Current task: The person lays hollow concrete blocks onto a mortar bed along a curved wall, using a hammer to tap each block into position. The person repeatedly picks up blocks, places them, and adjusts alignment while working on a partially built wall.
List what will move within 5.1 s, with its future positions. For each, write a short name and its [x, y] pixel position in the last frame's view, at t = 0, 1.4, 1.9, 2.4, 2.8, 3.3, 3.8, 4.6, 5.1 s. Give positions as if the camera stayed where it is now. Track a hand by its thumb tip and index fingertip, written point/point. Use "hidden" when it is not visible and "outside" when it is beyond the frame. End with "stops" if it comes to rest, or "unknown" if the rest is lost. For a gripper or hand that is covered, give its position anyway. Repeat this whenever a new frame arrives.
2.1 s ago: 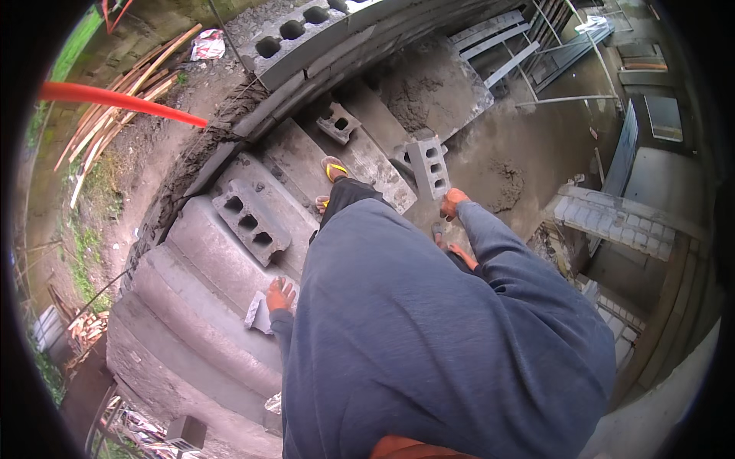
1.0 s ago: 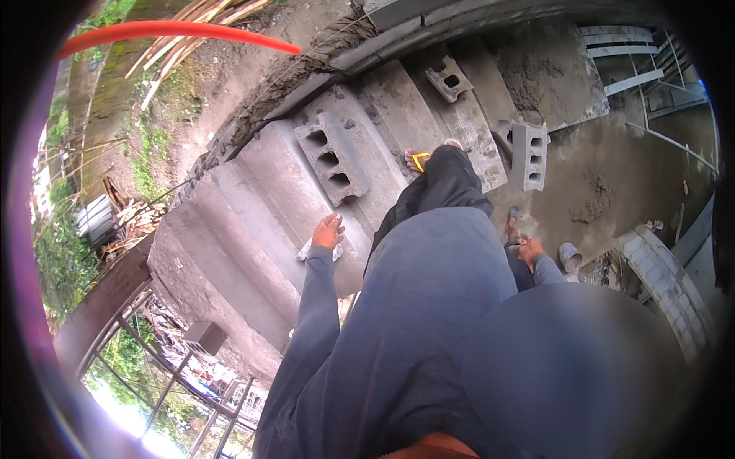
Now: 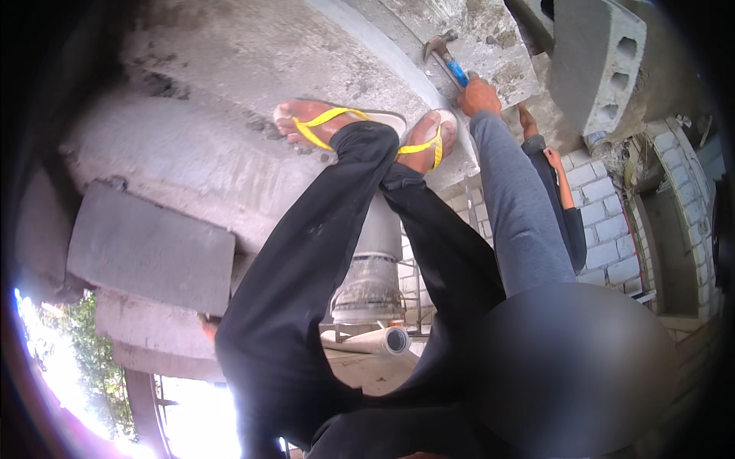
claw hammer with blue and white handle: [458, 75] [61, 356] [88, 338] [96, 438] [101, 292] hidden hidden [101, 280] hidden
gray hollow concrete block: [152, 247] [154, 200] [144, 178] [141, 147] [139, 144] [134, 171] [137, 182] [137, 181] [152, 193]
left hand: [193, 305]/[202, 292] [206, 250]/[231, 244] [197, 246]/[225, 240] [199, 216]/[224, 212] [199, 214]/[218, 213] [191, 241]/[213, 230] [194, 250]/[220, 237] [196, 246]/[223, 234] [205, 244]/[229, 233]
right hand: [465, 90]/[471, 86] [89, 391]/[77, 378] [116, 384]/[114, 374] outside/[136, 440] [107, 352]/[94, 332] [113, 420]/[109, 400] [104, 422]/[109, 407] [108, 326]/[90, 306] unknown

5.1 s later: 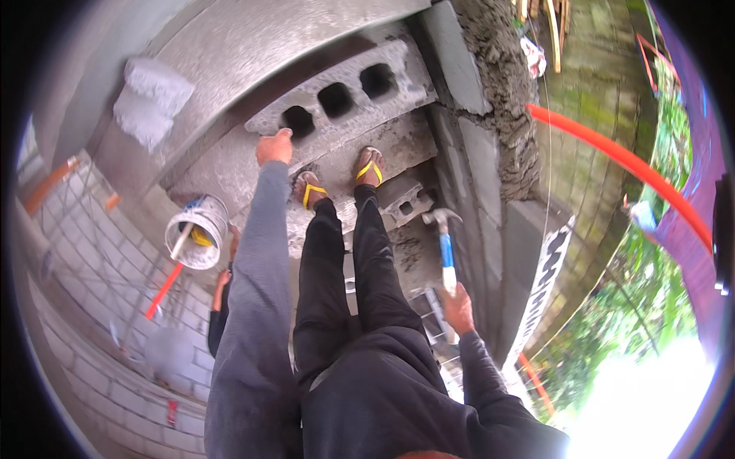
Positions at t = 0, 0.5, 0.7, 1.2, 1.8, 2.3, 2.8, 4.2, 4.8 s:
claw hammer with blue and white handle: [448, 262] [372, 210] [341, 224] [346, 215] [362, 214] [357, 218] [364, 221] [417, 253] [324, 43]
gray hollow concrete block: [339, 101] [338, 99] [329, 99] [327, 96] [319, 97] [323, 98] [328, 98] [330, 96] [319, 114]
left hand: [291, 132]/[281, 144] [278, 124]/[273, 133] [274, 125]/[269, 132] [274, 128]/[272, 136] [274, 132]/[272, 139] [279, 132]/[276, 140] [282, 134]/[276, 143] [287, 140]/[279, 149] [282, 161]/[275, 167]
right hand: [443, 292]/[447, 288] [359, 215]/[353, 216] [325, 240]/[327, 243] [326, 235]/[332, 233] [342, 224]/[345, 224] [341, 232]/[346, 230] [344, 238]/[350, 235] [403, 261]/[406, 260] [313, 66]/[327, 57]

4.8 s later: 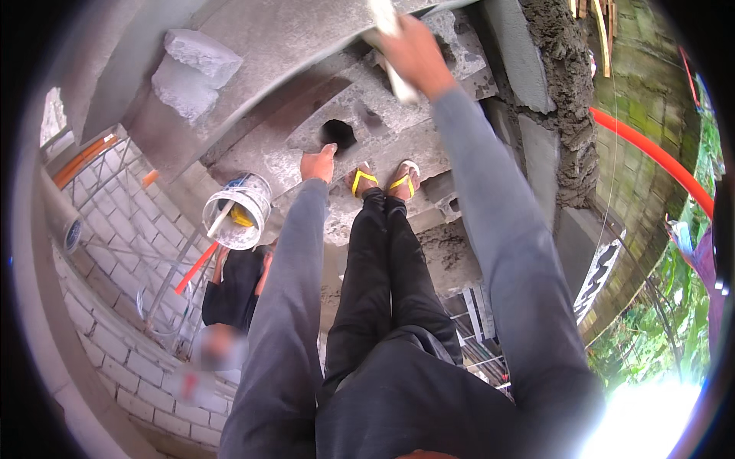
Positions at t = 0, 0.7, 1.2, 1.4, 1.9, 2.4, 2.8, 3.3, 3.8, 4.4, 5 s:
claw hammer with blue and white handle: [385, 21] [349, 0] stops
gray hollow concrete block: [373, 98] [430, 62] [427, 62] [419, 63] [455, 90] [606, 266] [655, 264] [661, 236] [630, 198] [608, 195] [604, 185]
left hand: [332, 145]/[324, 150] [329, 145]/[318, 147] [328, 236]/[317, 224] [334, 303]/[331, 301] [336, 348]/[336, 342] [327, 261]/[328, 235] [619, 253]/[609, 246] [663, 217]/[650, 201] [634, 180]/[605, 176] [601, 190]/[591, 179] [572, 178]/[570, 138]
right hand: [373, 43]/[387, 36] [397, 159]/[420, 150] [442, 57]/[461, 33] [440, 57]/[450, 43] [483, 100]/[496, 96] [626, 287]/[627, 280] [666, 294]/[660, 300] [655, 250]/[646, 257] [626, 209]/[619, 216] [605, 208]/[598, 214] [601, 203]/[593, 213]

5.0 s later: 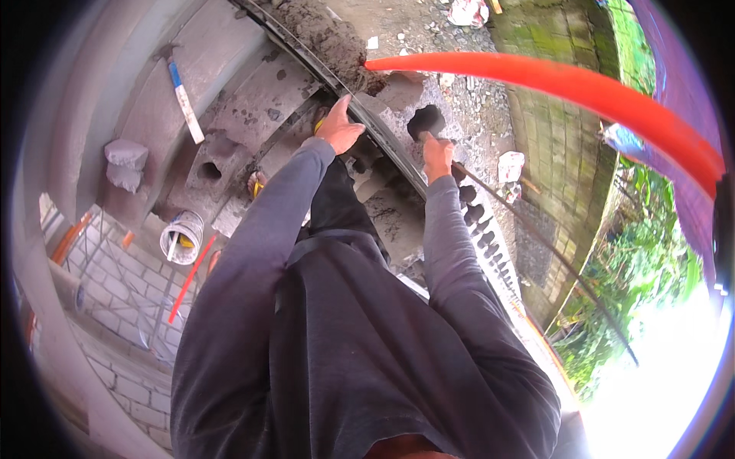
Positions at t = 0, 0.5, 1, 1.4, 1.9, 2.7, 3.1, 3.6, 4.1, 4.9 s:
left hand: [361, 129]/[352, 99] [385, 113]/[366, 96] [387, 110]/[366, 96] [382, 109]/[370, 96] [376, 131]/[364, 114] [393, 120]/[389, 101] [393, 122]/[390, 104] [393, 122]/[391, 102] [394, 121]/[393, 103] [388, 122]/[380, 104]
right hand: [424, 134]/[425, 145] [420, 132]/[423, 143] [417, 128]/[423, 137] [418, 128]/[423, 139] [415, 134]/[424, 141] [407, 138]/[424, 147] [402, 144]/[422, 151] stops

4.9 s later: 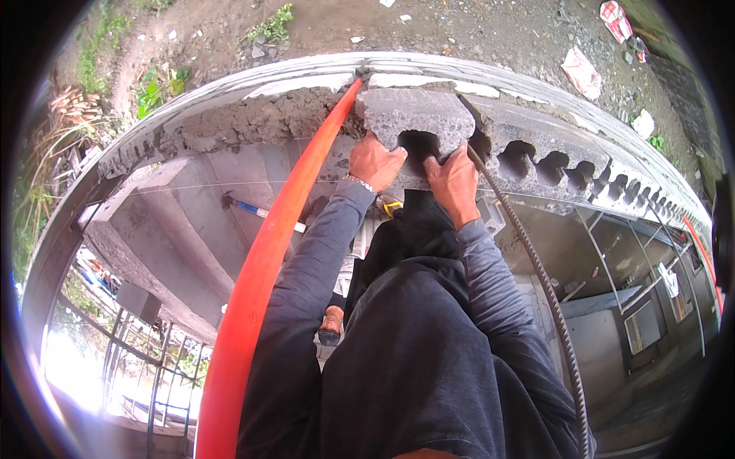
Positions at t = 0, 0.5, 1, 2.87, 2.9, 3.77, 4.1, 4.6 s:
left hand: [401, 150]/[384, 133] [399, 146]/[387, 129] [401, 146]/[384, 130] [399, 118]/[378, 120] [397, 119]/[377, 123] [395, 134]/[370, 143] stops
right hand: [429, 159]/[465, 142] [426, 163]/[461, 146] [447, 166]/[459, 146] [434, 154]/[426, 149] [432, 153]/[424, 149] [415, 154]/[415, 159] [415, 156]/[414, 158] [416, 160]/[419, 157]

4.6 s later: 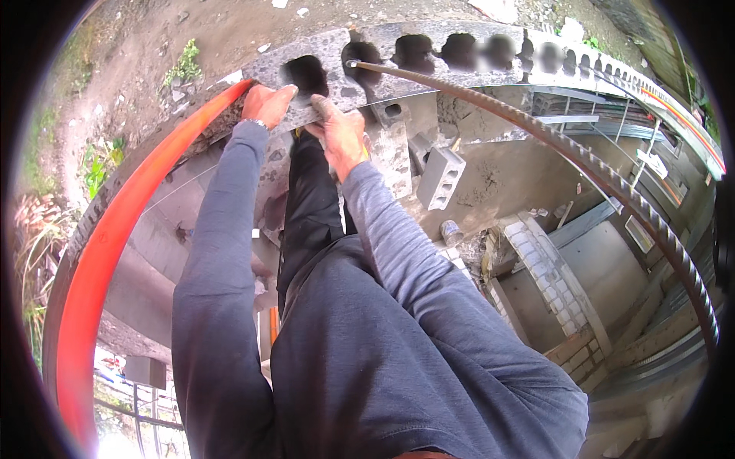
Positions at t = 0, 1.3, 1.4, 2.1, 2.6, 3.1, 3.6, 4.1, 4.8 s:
gray hollow concrete block: [302, 76] [317, 56] [311, 64] [308, 67] [313, 76] [321, 87] [319, 89] [316, 91] [306, 77]
left hand: [293, 85]/[275, 107] [304, 79]/[293, 83] [299, 82]/[291, 85] [291, 83]/[290, 78] [284, 91]/[283, 91] [287, 87]/[284, 89] [288, 81]/[284, 80] [288, 91]/[283, 96] [287, 92]/[287, 87]
right hand: [314, 100]/[319, 99] [343, 3]/outside [341, 1]/outside [309, 36]/[302, 33] [316, 61]/[313, 63] [360, 128]/[349, 135] [277, 98]/[286, 89] [394, 83]/[374, 63] [584, 142]/[582, 114]

